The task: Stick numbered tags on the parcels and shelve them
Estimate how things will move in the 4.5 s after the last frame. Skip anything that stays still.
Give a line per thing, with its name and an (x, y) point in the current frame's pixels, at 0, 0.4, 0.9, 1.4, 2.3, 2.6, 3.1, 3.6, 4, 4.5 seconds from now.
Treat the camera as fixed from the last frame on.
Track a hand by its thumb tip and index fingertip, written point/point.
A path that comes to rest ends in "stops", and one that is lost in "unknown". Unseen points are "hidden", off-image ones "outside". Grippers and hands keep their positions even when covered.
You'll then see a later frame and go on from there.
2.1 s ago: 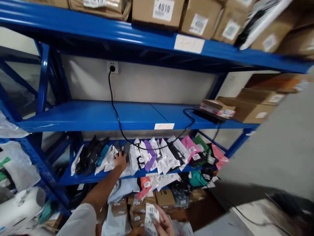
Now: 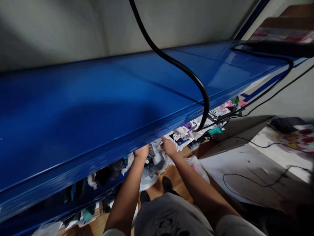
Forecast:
strip of white numbered tags: (162, 155) (162, 156) (164, 156) (167, 156) (178, 160) (175, 164) (169, 162) (164, 168) (164, 169) (166, 166)
white tag 4018: hidden hidden hidden (162, 144) (176, 149) (179, 149) (183, 149) (174, 145) (169, 149) (177, 138)
white tag 4019: hidden hidden hidden hidden (179, 157) (176, 157) (170, 158) (165, 164) (165, 165) (166, 161)
right hand: (164, 145)/(160, 136) (164, 144)/(161, 137) (164, 144)/(161, 134) (163, 144)/(161, 134) (182, 148)/(179, 141) (180, 157)/(175, 154) (189, 149)/(187, 151) (177, 151)/(174, 150) (168, 155)/(170, 147) (171, 149)/(174, 144)

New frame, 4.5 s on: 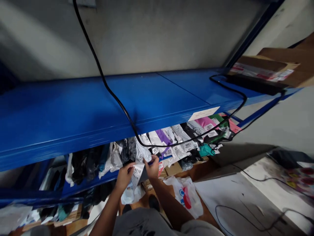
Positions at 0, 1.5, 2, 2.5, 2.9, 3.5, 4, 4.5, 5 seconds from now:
strip of white numbered tags: (136, 176) (148, 181) (137, 177) (134, 173) (133, 172) (132, 173) (135, 175) (138, 176) (135, 178)
white tag 4019: (138, 171) hidden (136, 159) (134, 159) (133, 158) (133, 158) (133, 161) (133, 156) hidden
white tag 4021: hidden hidden hidden hidden (134, 172) (133, 173) (135, 174) (139, 175) (137, 172)
left hand: (134, 168)/(137, 165) (138, 159)/(136, 154) (125, 159)/(129, 154) (131, 160)/(133, 154) (135, 161)/(133, 151) (133, 159)/(134, 156) (133, 161)/(134, 162) (138, 167)/(139, 170) (138, 173)/(137, 173)
right hand: (146, 160)/(151, 156) (144, 170)/(141, 166) (138, 153)/(137, 153) (135, 153)/(135, 154) (136, 152)/(138, 148) (136, 157)/(136, 158) (136, 159)/(136, 159) (138, 154)/(136, 155) (126, 158)/(122, 160)

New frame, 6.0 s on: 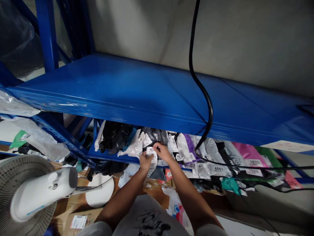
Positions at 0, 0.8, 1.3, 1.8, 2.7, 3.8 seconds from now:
strip of white numbered tags: (152, 163) (152, 173) (140, 167) (139, 164) (141, 163) (139, 170)
white tag 4021: (153, 159) (154, 164) (138, 153) (138, 157) (141, 158) (140, 154)
right hand: (154, 147)/(153, 149) (154, 149)/(151, 148) (138, 155)/(135, 148) (141, 153)/(139, 153) (143, 150)/(144, 156) (140, 150)/(139, 152)

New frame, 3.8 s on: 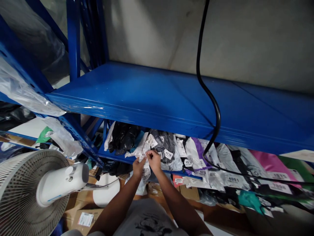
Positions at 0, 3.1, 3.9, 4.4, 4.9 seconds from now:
strip of white numbered tags: (146, 172) (137, 165) (134, 169) (133, 164) (133, 167)
white tag 4024: hidden hidden (134, 163) (133, 153) (131, 153)
left hand: (146, 156)/(145, 159) (138, 150)/(136, 155) (134, 163)/(134, 167) (131, 154)/(132, 153) (130, 148)/(129, 153)
right hand: (147, 153)/(146, 154) (140, 148)/(139, 150) (140, 148)/(139, 147) (136, 146)/(132, 146) (132, 146)/(132, 142)

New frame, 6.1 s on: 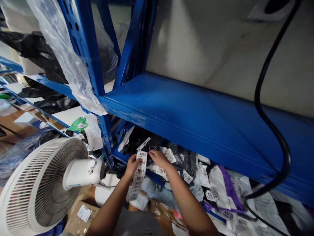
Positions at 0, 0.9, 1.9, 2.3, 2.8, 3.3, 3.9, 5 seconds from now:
strip of white numbered tags: (137, 176) (143, 168) (133, 173) (134, 166) (137, 166) (134, 165) (129, 164) (134, 162)
white tag 4026: (141, 163) (145, 161) (134, 158) (136, 153) (137, 151) hidden hidden hidden
left hand: (142, 156)/(142, 156) (146, 153)/(143, 161) (130, 159)/(132, 161) (133, 151)/(133, 152) (139, 150)/(137, 153) unknown
right hand: (149, 151)/(148, 156) (150, 152)/(150, 154) (140, 149)/(133, 145) (139, 147)/(138, 151) (140, 148)/(139, 149) (141, 147)/(140, 147) (131, 145)/(127, 144) (133, 143)/(133, 144)

